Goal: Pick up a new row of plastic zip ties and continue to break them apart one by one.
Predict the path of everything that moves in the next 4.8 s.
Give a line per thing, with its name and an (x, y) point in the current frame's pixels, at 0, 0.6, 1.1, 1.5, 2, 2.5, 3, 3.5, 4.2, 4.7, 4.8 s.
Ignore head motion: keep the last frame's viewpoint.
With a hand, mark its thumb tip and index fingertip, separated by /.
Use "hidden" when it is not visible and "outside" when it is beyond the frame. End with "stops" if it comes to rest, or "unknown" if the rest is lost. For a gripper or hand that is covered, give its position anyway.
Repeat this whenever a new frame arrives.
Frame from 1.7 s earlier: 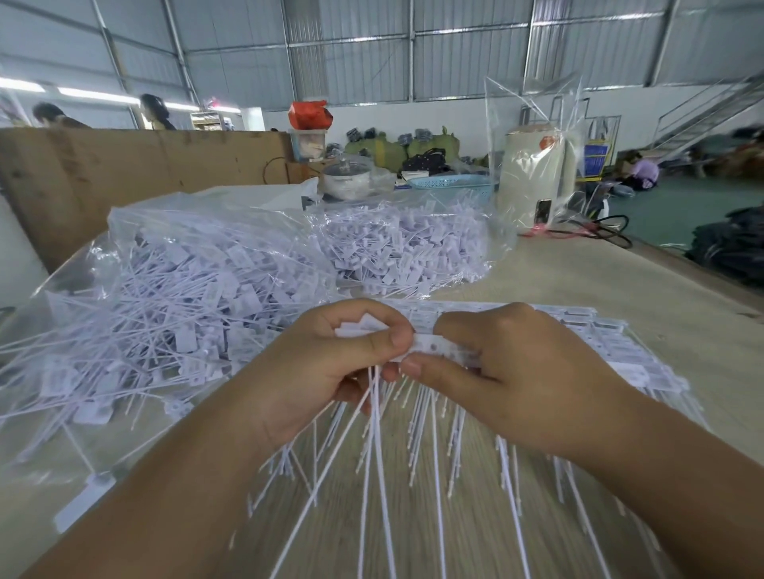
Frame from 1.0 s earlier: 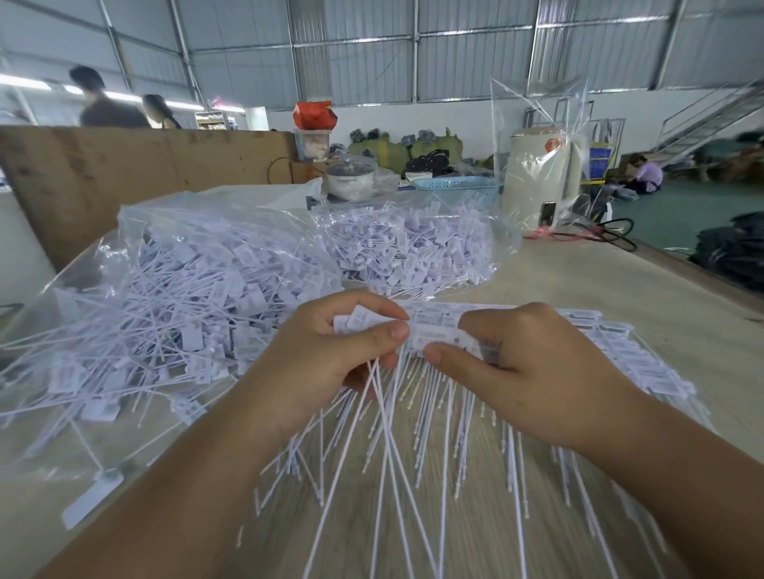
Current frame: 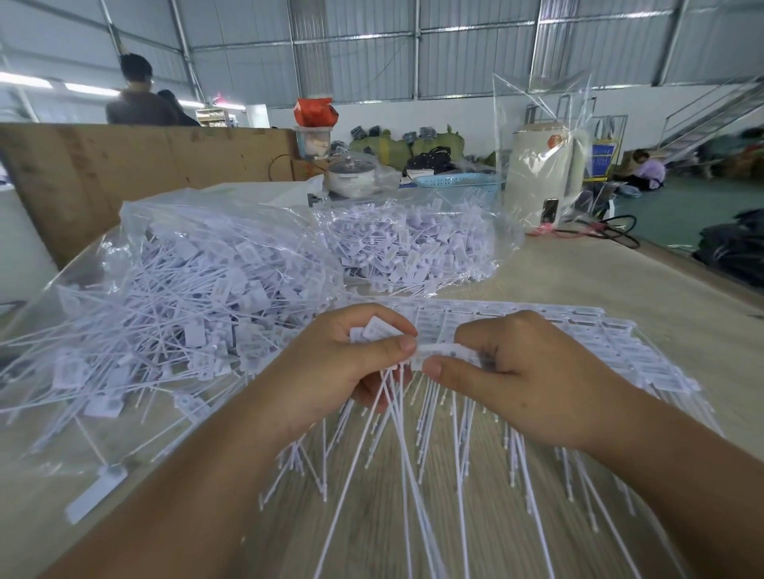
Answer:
row of joined white zip ties: (451, 352) (438, 319) (434, 325) (454, 364) (448, 353) (482, 280) (439, 351) (442, 339) (432, 309) (437, 317) (439, 337)
bunch of loose white zip ties: (384, 368) (396, 336) (378, 342) (407, 371) (399, 363) (377, 331) (407, 374) (390, 351) (398, 344) (399, 350) (403, 364)
left hand: (421, 345)/(423, 337) (410, 302)/(420, 293) (400, 306)/(403, 303) (447, 346)/(445, 343) (433, 338)/(427, 336) (392, 284)/(396, 283) (450, 322)/(453, 335) (410, 319)/(418, 313) (412, 301)/(419, 292) (419, 308)/(431, 315) (434, 313)/(443, 319)
right hand: (428, 362)/(482, 387) (425, 323)/(450, 343) (416, 331)/(443, 363) (402, 366)/(414, 319) (414, 364)/(464, 380) (464, 280)/(506, 332) (405, 362)/(407, 311) (420, 349)/(470, 372) (424, 317)/(460, 351) (430, 320)/(458, 356) (414, 342)/(432, 349)

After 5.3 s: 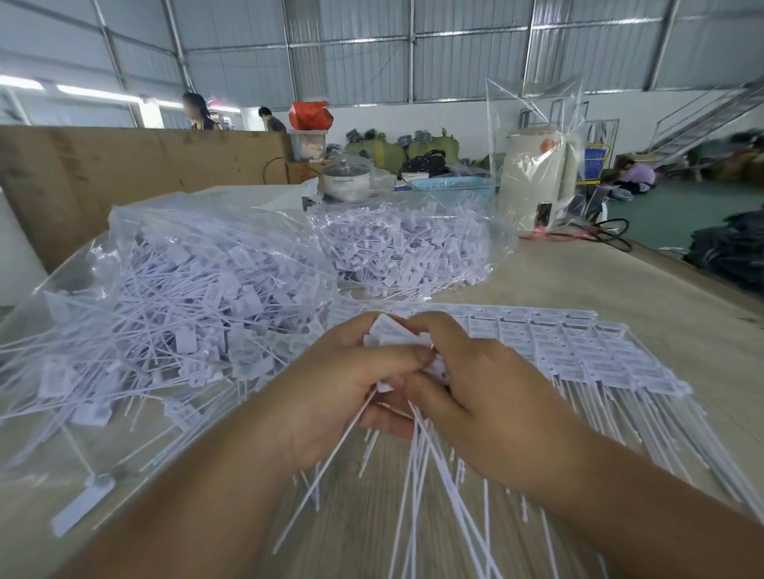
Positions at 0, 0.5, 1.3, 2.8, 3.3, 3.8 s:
row of joined white zip ties: (436, 368) (421, 360) (422, 321) (416, 357) (437, 425) (431, 410)
bunch of loose white zip ties: (400, 388) (387, 373) (385, 353) (368, 359) (347, 360) (368, 377)
left hand: (440, 358)/(442, 342) (421, 338)/(414, 326) (407, 300)/(409, 312) (389, 321)/(387, 298) (376, 327)/(374, 308) (391, 350)/(384, 323)
right hand: (392, 373)/(394, 324) (406, 365)/(459, 402) (412, 324)/(454, 363) (405, 364)/(418, 361) (411, 434)/(434, 420) (419, 426)/(456, 432)

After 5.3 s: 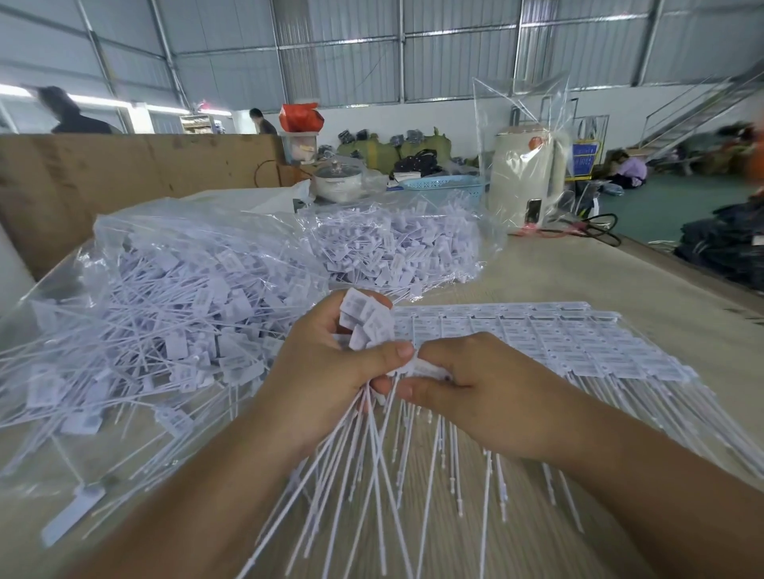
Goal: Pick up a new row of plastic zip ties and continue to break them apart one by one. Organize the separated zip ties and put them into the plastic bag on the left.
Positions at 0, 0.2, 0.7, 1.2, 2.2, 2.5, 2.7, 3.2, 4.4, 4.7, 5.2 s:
row of joined white zip ties: (426, 369) (418, 358) (472, 279) (432, 370) (416, 327) (407, 321) (477, 285) (435, 324) hidden hidden hidden
bunch of loose white zip ties: (366, 376) (362, 370) (336, 357) (385, 390) (362, 362) (358, 363) (300, 352) (387, 379) (340, 395) (342, 406) (373, 418)
left hand: (414, 353)/(400, 316) (407, 336)/(394, 312) (361, 304)/(357, 300) (438, 357)/(421, 314) (392, 325)/(388, 296) (377, 318)/(374, 296) (314, 304)/(314, 304) (424, 373)/(419, 320) (364, 387)/(351, 323) (364, 371)/(357, 316) (398, 400)/(416, 371)
right hand: (390, 382)/(405, 392) (391, 370)/(439, 391) (459, 271)/(502, 320) (383, 387)/(390, 302) (394, 340)/(434, 372) (399, 326)/(450, 363) (448, 278)/(498, 327) (408, 322)/(421, 328) (433, 448)/(417, 432) (443, 444)/(440, 428) (427, 437)/(404, 402)

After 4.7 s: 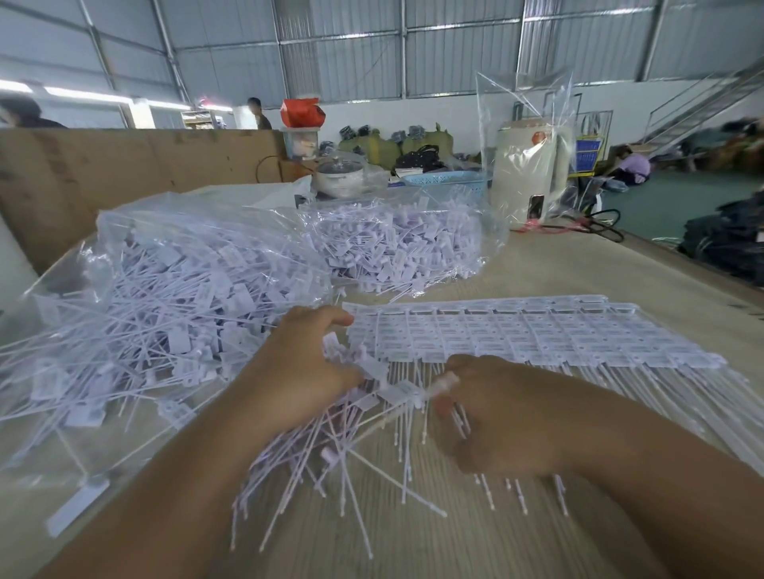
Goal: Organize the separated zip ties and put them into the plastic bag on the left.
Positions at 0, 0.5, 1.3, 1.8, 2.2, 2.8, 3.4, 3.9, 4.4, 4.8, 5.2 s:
bunch of loose white zip ties: (344, 400) (374, 412) (337, 398) (325, 411) (326, 437) (326, 434) (319, 385) (288, 347) (288, 347) hidden hidden
row of joined white zip ties: (540, 357) (540, 357) (540, 357) (540, 357) (540, 357) (540, 357) (540, 357) (534, 355) (541, 364) (552, 340) (576, 372)
left hand: (366, 365)/(359, 311) (399, 395)/(417, 366) (340, 352)/(366, 326) (361, 357)/(366, 329) (361, 434)/(358, 398) (350, 453)/(352, 419) (341, 368)/(343, 355) (364, 437)/(368, 421) (395, 367)/(385, 360) (405, 338)/(411, 339) (414, 351)/(407, 364)
right hand: (444, 438)/(441, 422) (429, 431)/(405, 396) (414, 419)/(393, 378) (347, 445)/(367, 450) (357, 456)/(368, 459) (385, 454)/(406, 462) (394, 450)/(420, 461) (436, 369)/(424, 361) (435, 381)/(405, 358) (432, 365)/(401, 341) (418, 350)/(441, 365)

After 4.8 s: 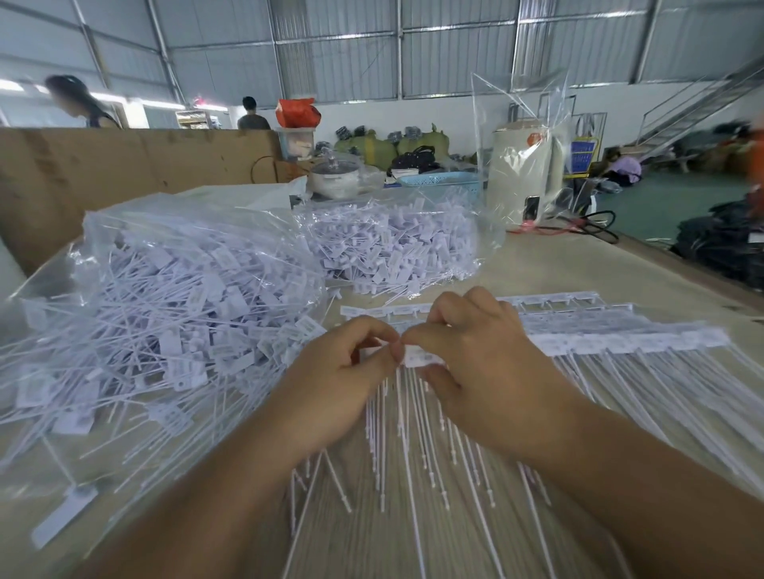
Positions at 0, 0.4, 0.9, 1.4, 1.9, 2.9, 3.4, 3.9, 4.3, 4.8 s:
row of joined white zip ties: (549, 345) (573, 379) (573, 375) (580, 363) (574, 374) (582, 381) (599, 369) (589, 365) (627, 374) (586, 390)
bunch of loose white zip ties: hidden hidden hidden hidden hidden (384, 385) (372, 378) (374, 352) (332, 339) (385, 388)
left hand: (401, 342)/(407, 343) (410, 355)/(403, 369) (410, 352)/(417, 373) (413, 348)/(406, 392) (395, 307)/(404, 336) (423, 329)/(421, 360) (417, 339)/(421, 364) (394, 309)/(401, 317) (325, 291)/(342, 299) (424, 334)/(435, 357)
right hand: (428, 370)/(397, 345) (414, 354)/(437, 370) (406, 354)/(429, 374) (400, 369)/(425, 383) (404, 321)/(432, 355) (391, 371)/(383, 310) (402, 381)/(410, 386) (395, 332)/(424, 352) (472, 253)/(517, 298) (384, 375)/(385, 331)

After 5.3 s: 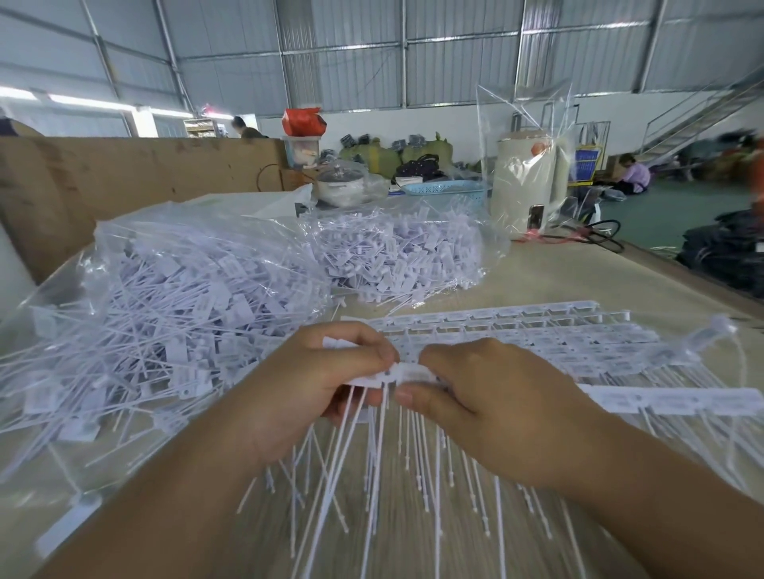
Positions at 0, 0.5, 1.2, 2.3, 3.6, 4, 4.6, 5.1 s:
row of joined white zip ties: (587, 398) (571, 404) (554, 415) (569, 405) (518, 404) (517, 398) (532, 381) (543, 387)
bunch of loose white zip ties: (355, 388) (358, 399) (347, 367) (375, 395) (349, 375) (329, 387) (314, 394) (348, 381)
left hand: (407, 366)/(402, 363) (417, 383)/(415, 382) (391, 317)/(394, 330) (431, 351)/(417, 383) (385, 320)/(393, 340) (384, 324)/(386, 364) (378, 372)/(350, 396) (393, 311)/(399, 348)
right hand: (393, 388)/(450, 401) (375, 404)/(394, 389) (386, 361)/(418, 387) (378, 385)/(386, 304) (374, 374)/(386, 376) (373, 379)/(384, 380) (406, 445)/(398, 410) (389, 362)/(404, 340)

